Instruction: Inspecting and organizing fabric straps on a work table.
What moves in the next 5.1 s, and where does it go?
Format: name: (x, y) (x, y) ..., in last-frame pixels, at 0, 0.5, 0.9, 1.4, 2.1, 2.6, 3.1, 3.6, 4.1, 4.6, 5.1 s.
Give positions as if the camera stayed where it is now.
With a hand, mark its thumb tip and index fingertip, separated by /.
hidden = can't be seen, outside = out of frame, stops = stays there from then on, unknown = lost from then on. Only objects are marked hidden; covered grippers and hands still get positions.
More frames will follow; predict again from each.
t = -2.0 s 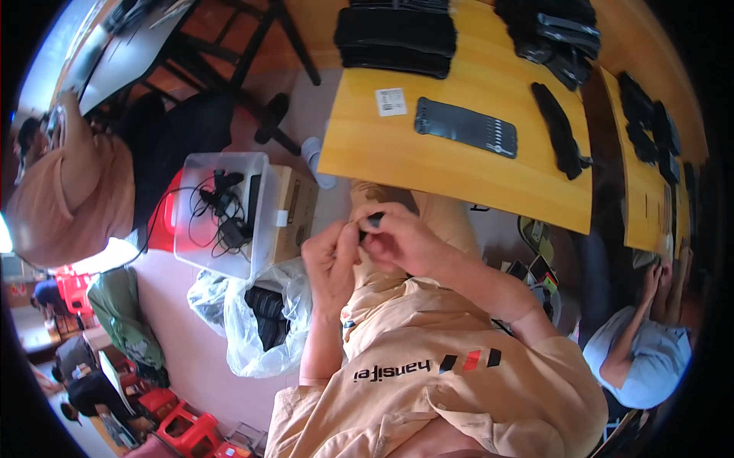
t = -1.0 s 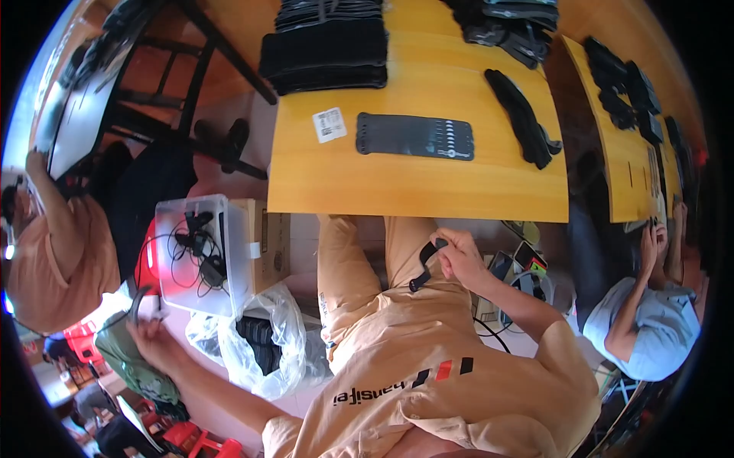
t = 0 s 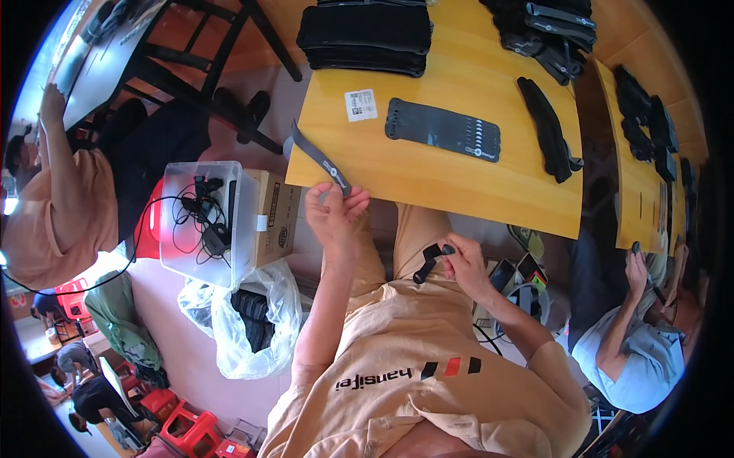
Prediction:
gray fabric strap with logo: (318, 158) (336, 147) (338, 134) stops
gray fabric strap with logo: (429, 260) (429, 261) (447, 234) (445, 250) (443, 157) (438, 151) stops
left hand: (334, 184)/(333, 184) (349, 186)/(347, 187) (325, 199)/(330, 198) (439, 257)/(438, 255) (392, 144)/(386, 146) (387, 136)/(380, 140) stops
right hand: (444, 243)/(445, 257) (439, 247)/(440, 259) (456, 256)/(458, 248) (489, 255)/(487, 244) (498, 174)/(499, 171) (492, 166)/(492, 169) stops

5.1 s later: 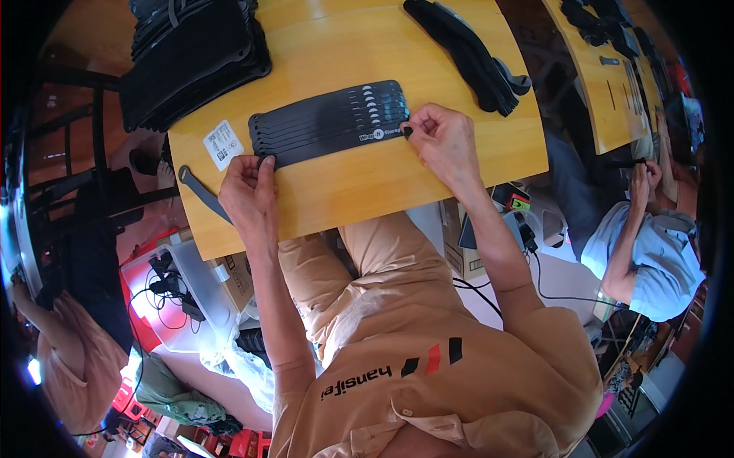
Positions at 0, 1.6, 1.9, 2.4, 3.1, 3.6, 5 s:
gray fabric strap with logo: (209, 198) (209, 198) (232, 200) (232, 237) (332, 213) (336, 158) (336, 147)
left hand: (269, 158)/(263, 165) (273, 177)/(232, 153) (198, 168)/(171, 159) (199, 216)/(184, 210) (264, 211)/(258, 207) (259, 168)/(260, 172) (260, 160)/(257, 165)
right hand: (410, 127)/(414, 130) (405, 148)/(400, 126) (415, 140)/(408, 119) (400, 166)/(393, 145) (415, 199)/(402, 191) (412, 148)/(410, 145) (408, 130)/(411, 132)

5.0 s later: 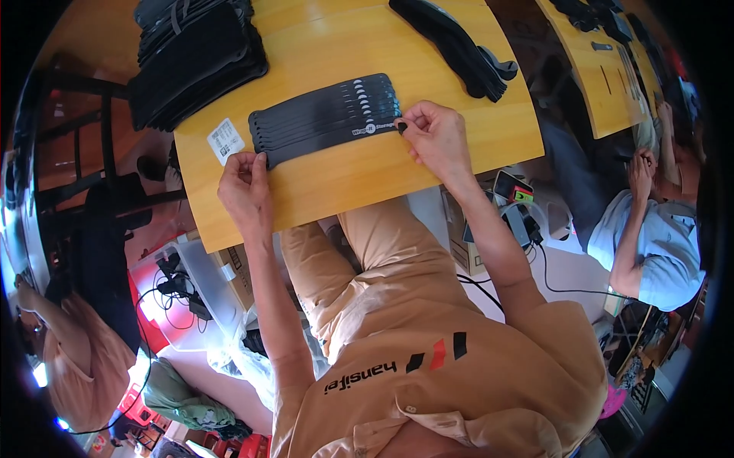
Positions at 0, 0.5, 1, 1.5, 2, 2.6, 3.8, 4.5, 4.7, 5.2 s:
left hand: (260, 156)/(257, 162) (260, 156)/(257, 161) (259, 156)/(258, 162) (259, 155)/(257, 161) (258, 152)/(254, 159) (341, 134)/(293, 92) (313, 117)/(277, 84) (257, 107)/(240, 126) (262, 105)/(248, 124) (266, 102)/(260, 123)
right hand: (400, 121)/(404, 124) (400, 119)/(404, 124) (407, 122)/(406, 123) (409, 124)/(406, 128) (405, 117)/(407, 120) (316, 114)/(318, 76) (338, 88)/(339, 51) (405, 57)/(392, 57) stops

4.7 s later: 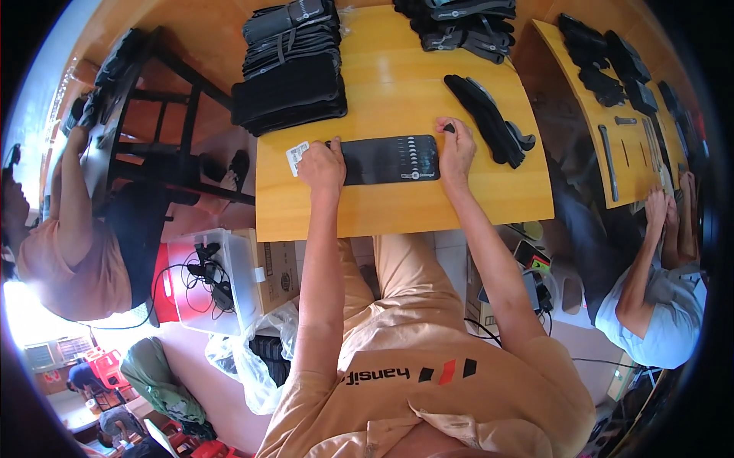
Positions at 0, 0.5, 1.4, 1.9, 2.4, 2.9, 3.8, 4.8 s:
sheet of overlapping gray straps: (376, 160) (378, 160) (312, 176) (326, 207) (335, 229) (339, 202) (329, 205) (289, 83)
left hand: (335, 139)/(320, 151) (339, 138)/(330, 152) (224, 190)/(235, 205) (257, 219)/(268, 228) (263, 222)/(285, 206) (297, 235)/(319, 212) (299, 235)/(302, 211) (243, 87)/(236, 83)
right hand: (449, 124)/(440, 124) (449, 123)/(440, 123) (460, 123)/(450, 121) (389, 146)/(374, 163) (398, 166)/(379, 181) (425, 167)/(403, 171) (364, 153)/(363, 155) (330, 55)/(338, 51)

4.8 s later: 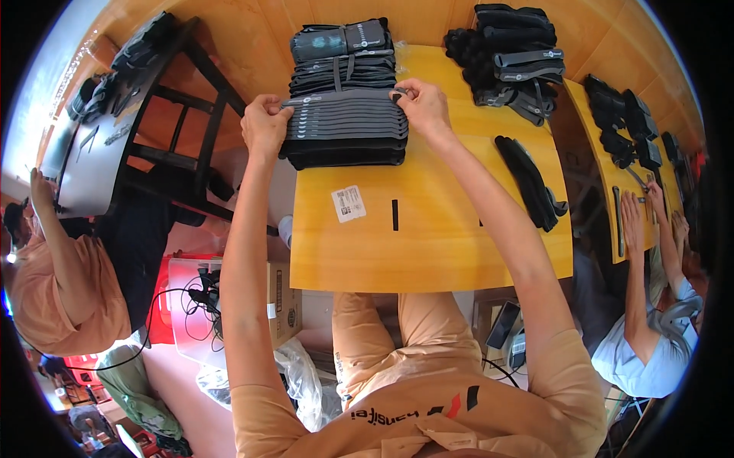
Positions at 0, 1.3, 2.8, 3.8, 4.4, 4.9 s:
bundle of black and gray straps: (529, 181) (529, 181) (487, 222) (540, 271) (542, 206) (542, 206)
slim stack of black and gray straps: hidden hidden hidden (325, 304) (379, 296) (405, 321)
left hand: (287, 109)/(278, 101) (349, 152)/(347, 95) (486, 274)/(485, 257) (304, 341)/(306, 330) (353, 322)/(357, 312) (360, 332)/(359, 312)
right hand: (391, 94)/(397, 91) (363, 149)/(367, 93) (489, 280)/(497, 236) (564, 303)/(555, 268) (542, 230)/(559, 194) (443, 324)/(432, 302)

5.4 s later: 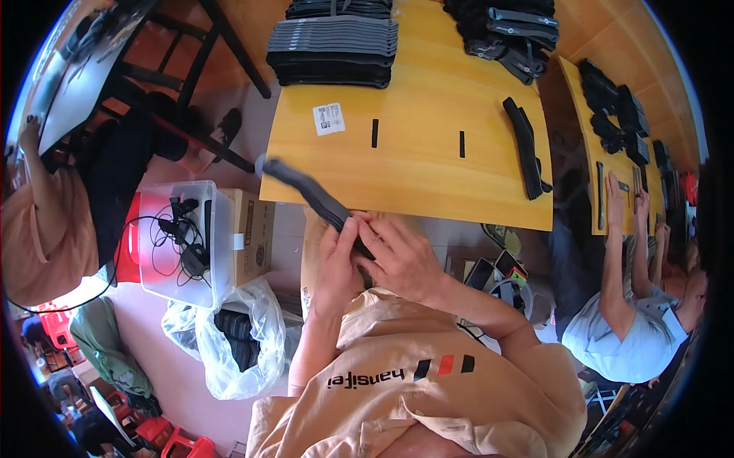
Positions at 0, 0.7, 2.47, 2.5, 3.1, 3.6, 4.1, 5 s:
slim stack of black and gray straps: (320, 203) (333, 189) (330, 197) (331, 198) (327, 205) (341, 201) (348, 196) (344, 203)
left hand: (352, 220)/(367, 215) (359, 209)/(374, 208) (385, 235)/(382, 220) (385, 235)/(380, 219) (384, 240)/(378, 222) (370, 233)/(379, 247) (371, 234)/(381, 252) (362, 236)/(381, 257)
right hand: (371, 255)/(364, 223) (402, 244)/(395, 236) (399, 239)/(397, 235) (399, 239)/(397, 234) (397, 237)/(396, 234) (390, 245)/(394, 242) stops

